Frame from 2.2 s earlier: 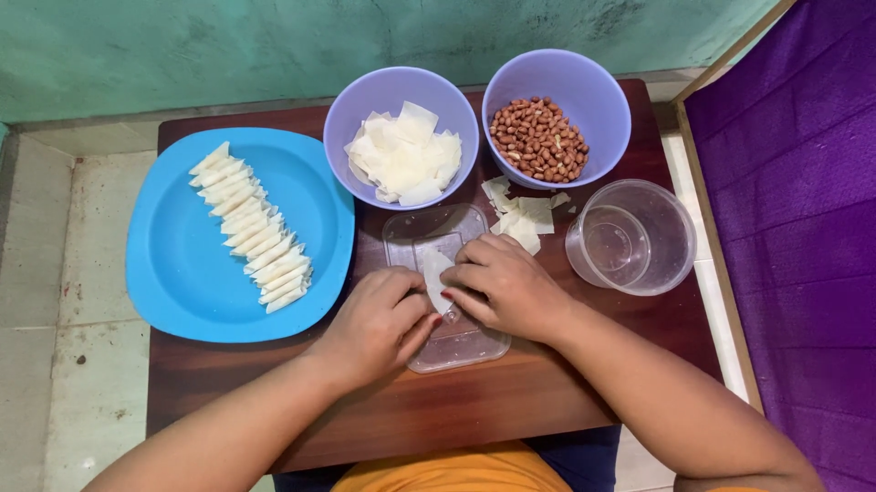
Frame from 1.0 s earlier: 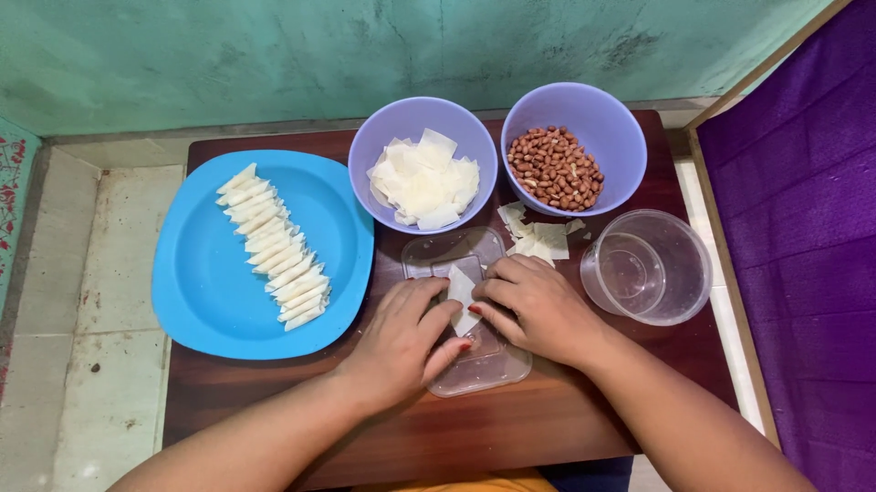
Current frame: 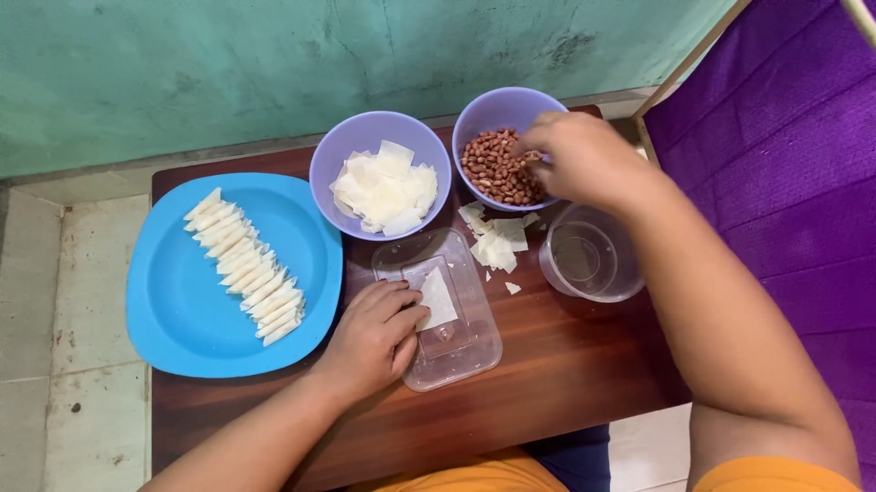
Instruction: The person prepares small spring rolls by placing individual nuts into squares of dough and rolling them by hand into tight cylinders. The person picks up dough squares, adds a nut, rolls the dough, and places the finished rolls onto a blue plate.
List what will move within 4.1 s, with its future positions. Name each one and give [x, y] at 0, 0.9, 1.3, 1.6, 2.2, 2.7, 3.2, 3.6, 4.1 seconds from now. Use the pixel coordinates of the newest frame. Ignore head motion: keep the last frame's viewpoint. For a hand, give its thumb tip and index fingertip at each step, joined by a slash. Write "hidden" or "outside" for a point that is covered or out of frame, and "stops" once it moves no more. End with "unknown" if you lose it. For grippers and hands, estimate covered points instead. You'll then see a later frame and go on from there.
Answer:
reddish-brown peanut: hidden hidden [506, 159] [452, 306] [448, 308] hidden hidden hidden hidden
right hand: [535, 170]/[523, 160] [484, 171]/[478, 167] [510, 167]/[507, 164] [458, 310]/[458, 308] [450, 312]/[449, 305] [448, 310]/[442, 303] [446, 303]/[442, 299] [433, 315]/[435, 309] [434, 318]/[436, 315]

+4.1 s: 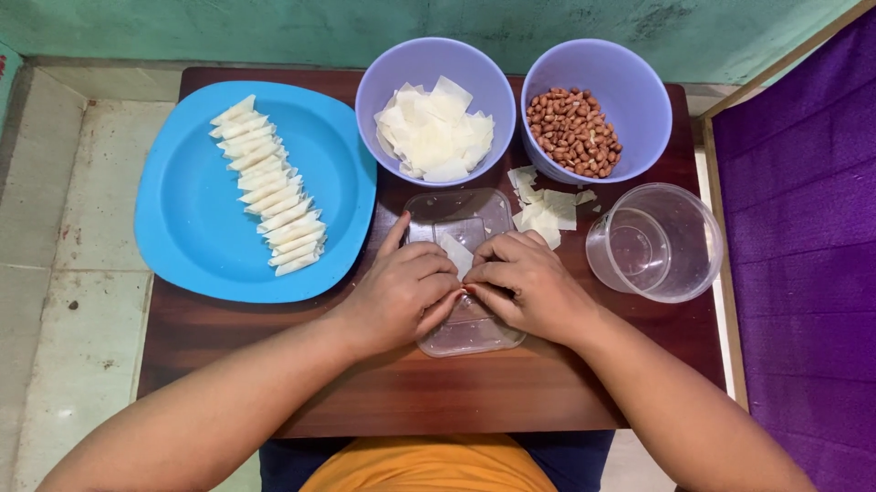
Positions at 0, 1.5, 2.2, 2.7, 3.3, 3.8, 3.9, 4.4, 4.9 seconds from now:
right hand: [469, 285]/[471, 283] [477, 288]/[468, 281] [476, 289]/[465, 280] [478, 281]/[468, 276] [469, 292]/[469, 284] [470, 287]/[470, 282] [471, 288]/[469, 283] [492, 274]/[464, 268] [491, 274]/[465, 267]

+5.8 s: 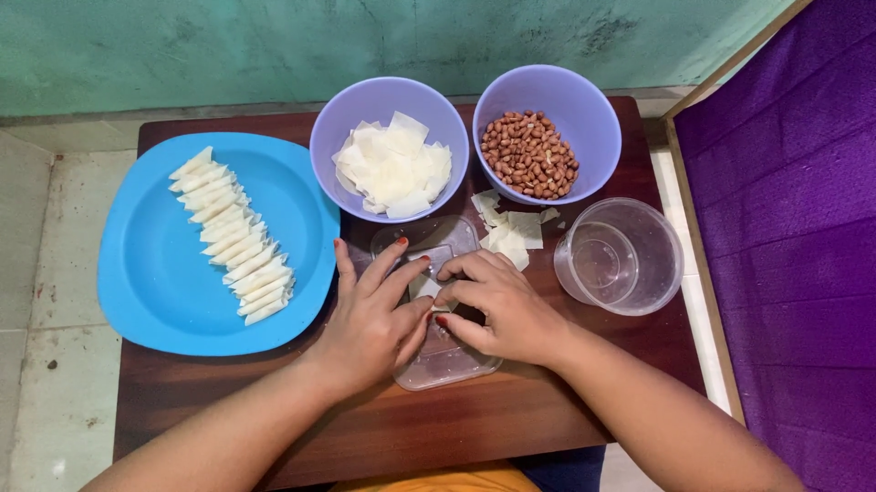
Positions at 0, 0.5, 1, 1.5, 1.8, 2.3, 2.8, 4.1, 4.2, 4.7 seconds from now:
white dough square: [431, 298] [427, 294] [434, 300] [433, 306] [429, 305] [433, 307] [443, 311] [434, 310] [435, 311] [434, 322]
left hand: [428, 309]/[430, 303] [431, 310]/[430, 306] [427, 311]/[426, 302] [429, 316]/[427, 311] [429, 312]/[428, 308] [432, 314]/[430, 308] [430, 313]/[429, 305] [433, 315]/[428, 305] [433, 314]/[428, 305] [418, 328]/[416, 329]
right hand: [441, 318]/[442, 305] [443, 308]/[443, 303] [466, 300]/[442, 296] [449, 310]/[440, 303] [441, 315]/[442, 306] [444, 315]/[442, 307] [444, 321]/[441, 305] [443, 310]/[443, 303] [444, 312]/[443, 304] [430, 343]/[425, 311]

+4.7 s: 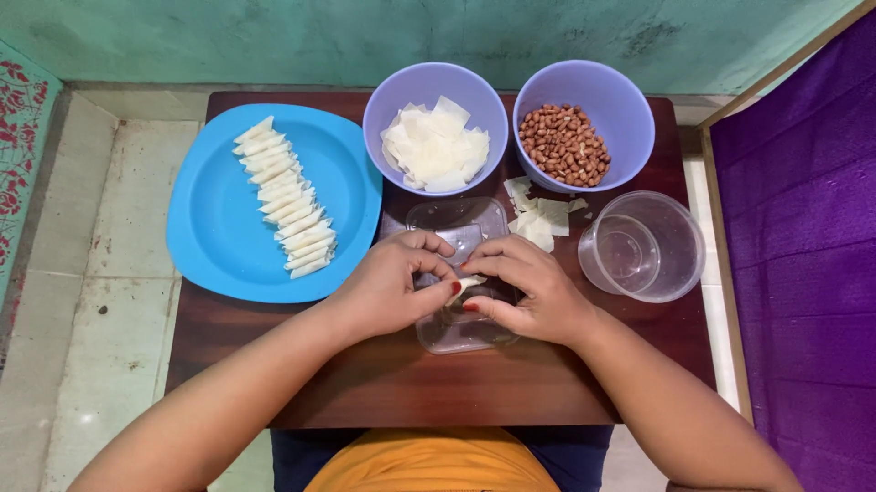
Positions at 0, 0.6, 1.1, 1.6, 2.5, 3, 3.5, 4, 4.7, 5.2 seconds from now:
white dough square: [468, 283] [469, 284] [467, 272] [484, 270] [471, 272] [480, 266] [437, 230] [260, 167] [264, 168] hidden
left hand: [451, 289]/[449, 290] [456, 289]/[461, 288] [463, 287]/[468, 248] [468, 279]/[478, 270] [463, 280]/[466, 271] [465, 275]/[470, 263] [421, 242]/[428, 236] [262, 171]/[263, 166] [267, 176]/[268, 169] [254, 156]/[255, 134]
right hand: [464, 300]/[461, 269] [464, 287]/[461, 281] [471, 274]/[472, 268] [476, 273]/[476, 269] [474, 275]/[470, 265] [480, 271]/[475, 267] [484, 269]/[478, 255] [478, 280]/[473, 262] [471, 284]/[467, 270] [472, 282]/[467, 274]

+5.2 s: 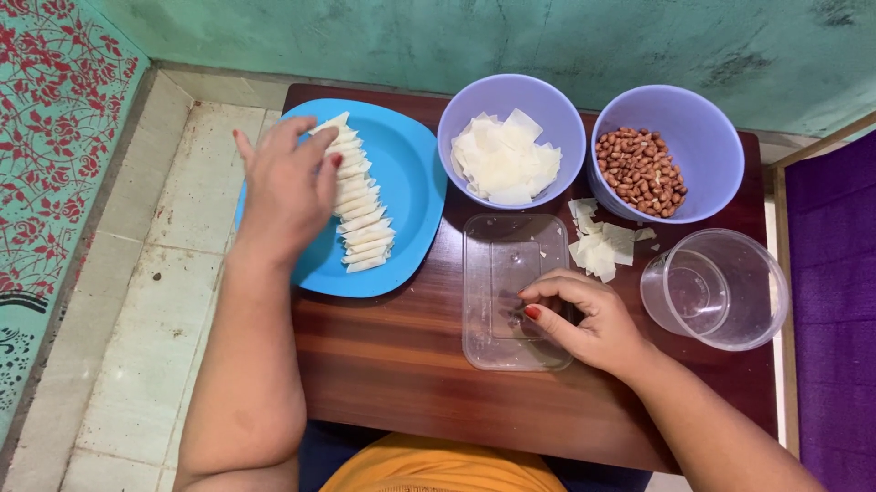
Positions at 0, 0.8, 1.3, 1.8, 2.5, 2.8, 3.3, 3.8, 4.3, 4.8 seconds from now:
left hand: [331, 155]/[334, 134] [408, 184]/[365, 143] [408, 185]/[365, 142] [338, 146]/[315, 101] [393, 178]/[365, 132] [399, 180]/[368, 132] [463, 153]/[460, 156] [472, 136]/[485, 141] [501, 127]/[501, 132] [491, 137]/[500, 132]
right hand: [529, 305]/[524, 296] [529, 305]/[522, 302] [528, 305]/[522, 304] [527, 305]/[520, 304] [521, 302]/[514, 301] [518, 303]/[513, 304] [519, 310]/[514, 311] [525, 312]/[521, 315] [526, 314]/[522, 315] [531, 309]/[524, 307]

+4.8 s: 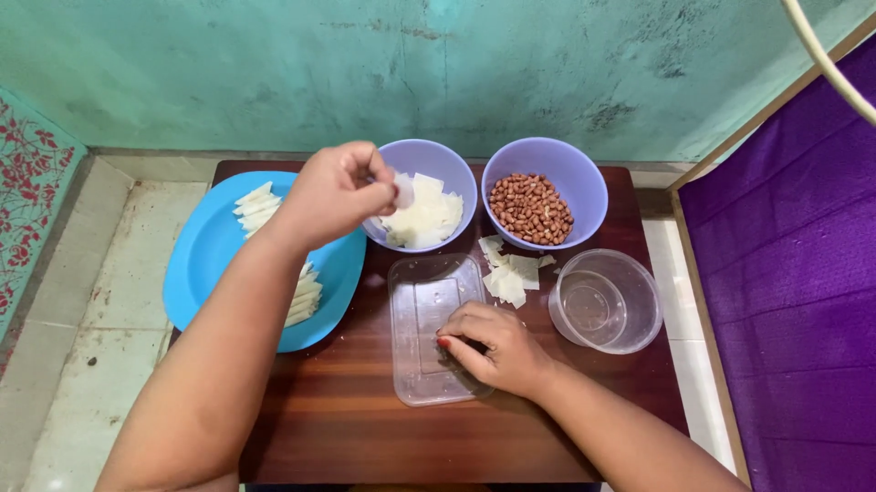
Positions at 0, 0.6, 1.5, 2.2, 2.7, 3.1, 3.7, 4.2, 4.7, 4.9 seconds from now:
white dough square: [402, 190] [415, 182] [432, 171] [411, 181] [411, 190] [403, 189] [440, 308] [448, 315] [454, 309] [445, 321]
left hand: [385, 194]/[392, 190] [400, 219]/[403, 209] [425, 196]/[420, 171] [390, 174]/[419, 151] [390, 173]/[412, 152] [387, 178]/[389, 151] [435, 321]/[439, 305] [435, 325]/[434, 320] [440, 310]/[447, 307] [420, 310]/[437, 293]
right hand: [441, 339]/[436, 339] [441, 338]/[438, 340] [438, 339]/[437, 342] [440, 339]/[439, 342] [442, 339]/[441, 342] [448, 333]/[442, 335] [464, 298]/[458, 288] [469, 304]/[464, 288] [461, 316]/[458, 299] [450, 340]/[447, 316]

